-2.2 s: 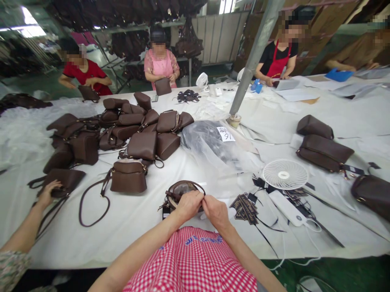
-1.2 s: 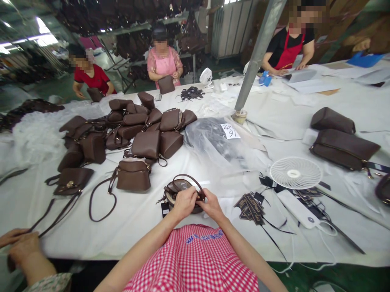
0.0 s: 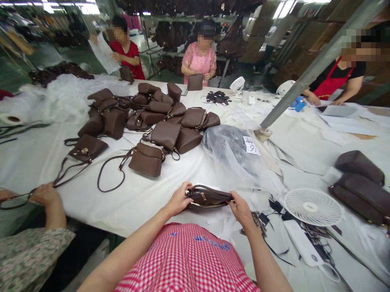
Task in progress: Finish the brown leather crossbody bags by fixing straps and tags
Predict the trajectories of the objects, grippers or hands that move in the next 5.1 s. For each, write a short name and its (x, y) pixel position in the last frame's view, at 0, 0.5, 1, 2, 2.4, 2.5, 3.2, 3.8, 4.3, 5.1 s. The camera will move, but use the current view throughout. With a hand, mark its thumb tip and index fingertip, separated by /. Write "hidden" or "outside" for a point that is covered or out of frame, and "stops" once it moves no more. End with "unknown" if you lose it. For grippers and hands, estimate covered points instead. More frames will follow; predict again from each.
left hand: (191, 201)/(194, 187) (194, 212)/(201, 198) (197, 214)/(205, 200) (203, 216)/(208, 205) (205, 218)/(210, 207) (204, 219)/(209, 206) (199, 219)/(203, 202) (195, 212)/(195, 214) (196, 217)/(196, 219) (193, 215)/(196, 220)
right hand: (230, 201)/(227, 197) (216, 204)/(216, 204) (205, 212)/(202, 205) (210, 213)/(207, 211) (215, 210)/(212, 211) (213, 211)/(209, 211) (201, 212)/(201, 215) stops

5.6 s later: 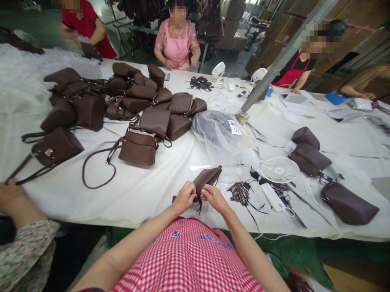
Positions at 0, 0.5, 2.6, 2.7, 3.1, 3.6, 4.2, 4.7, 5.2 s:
brown leather crossbody bag: (206, 182) (209, 185) outside stops
brown leather crossbody bag: (138, 149) (138, 149) (140, 150) (145, 154) (171, 173) (174, 187) (180, 187) (191, 193) (198, 190)
left hand: (193, 195)/(194, 196) (197, 200)/(200, 183) (138, 139)/(141, 135) unknown
right hand: (201, 191)/(201, 194) (197, 196)/(197, 199) (242, 227)/(235, 224) (243, 232)/(236, 229) (228, 197)/(230, 181) (193, 189)/(192, 183) (199, 188)/(196, 185) (195, 190)/(194, 168) (201, 176)/(194, 173)

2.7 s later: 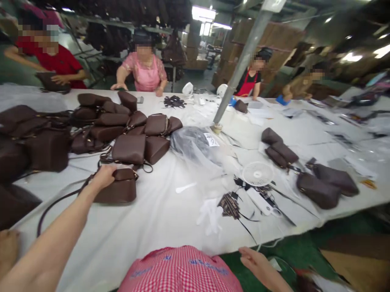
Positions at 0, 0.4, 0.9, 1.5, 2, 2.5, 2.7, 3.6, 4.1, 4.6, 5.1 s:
brown leather crossbody bag: (122, 190) (153, 210) (161, 223) (168, 221) (181, 226) (188, 219) stops
black hang tag with string: hidden hidden hidden hidden hidden hidden hidden (230, 202) (223, 191) hidden hidden
right hand: (242, 259)/(236, 255) (219, 221)/(217, 201) (181, 220)/(180, 213) (188, 217)/(184, 214) (184, 222)/(179, 195) (187, 203)/(179, 201) (222, 196)/(218, 194) (236, 207)/(231, 204) (220, 200)/(219, 199) (174, 216)/(171, 204) (170, 206)/(173, 208)

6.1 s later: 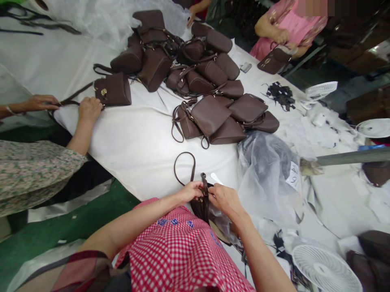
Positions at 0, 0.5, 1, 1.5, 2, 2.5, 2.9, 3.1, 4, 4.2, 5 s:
left hand: (203, 197)/(206, 191) (199, 193)/(204, 191) (195, 184)/(202, 182) (203, 188)/(200, 184) (203, 186)/(199, 187) (202, 186)/(198, 187) (200, 186)/(197, 187) (200, 186)/(198, 187) (199, 188)/(198, 187) stops
right hand: (211, 193)/(212, 196) (210, 194)/(210, 195) (203, 187)/(200, 190) (203, 187)/(200, 192) stops

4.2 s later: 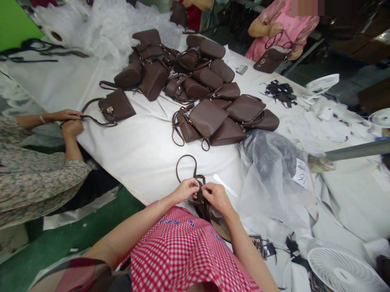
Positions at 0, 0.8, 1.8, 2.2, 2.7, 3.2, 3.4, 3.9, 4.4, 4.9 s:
brown leather crossbody bag: (213, 214) (213, 214) (213, 213) (213, 213) (213, 213) (213, 213) (214, 213) (216, 215) (219, 216) (221, 215)
left hand: (200, 190)/(199, 188) (202, 190)/(199, 190) (201, 191)/(200, 190) (200, 191)/(200, 190) (201, 190)/(200, 189) (200, 190)/(199, 190) (199, 190)/(199, 189) (198, 188)/(196, 187) (197, 190)/(199, 182) (198, 186)/(200, 178)
right hand: (204, 190)/(201, 193) (204, 191)/(200, 194) (205, 190)/(203, 192) (205, 190)/(203, 192) (204, 190)/(202, 190) (205, 188)/(203, 189) (206, 188)/(203, 189) (213, 196)/(202, 191) (207, 191)/(202, 191) (221, 188)/(221, 182)

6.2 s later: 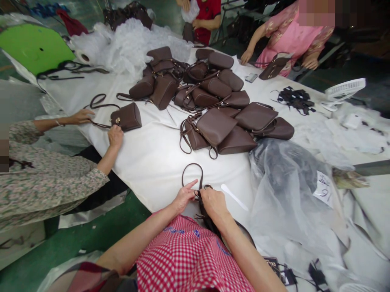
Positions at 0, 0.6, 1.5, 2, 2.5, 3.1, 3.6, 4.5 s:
brown leather crossbody bag: (219, 225) (221, 226) (222, 228) (224, 239) (225, 248) (225, 245) (215, 259) (219, 261)
black hang tag with string: hidden hidden (174, 199) (192, 213) (189, 223) (192, 223) (189, 242) hidden
left hand: (199, 192)/(198, 181) (201, 196)/(199, 182) (175, 199)/(176, 199) (222, 195)/(221, 199) unknown
right hand: (206, 194)/(203, 196) (203, 197)/(202, 200) (222, 231)/(227, 216) (223, 233)/(226, 214) (240, 209)/(237, 193) (379, 271)/(346, 259) (365, 189)/(285, 178) (291, 264)/(249, 240)

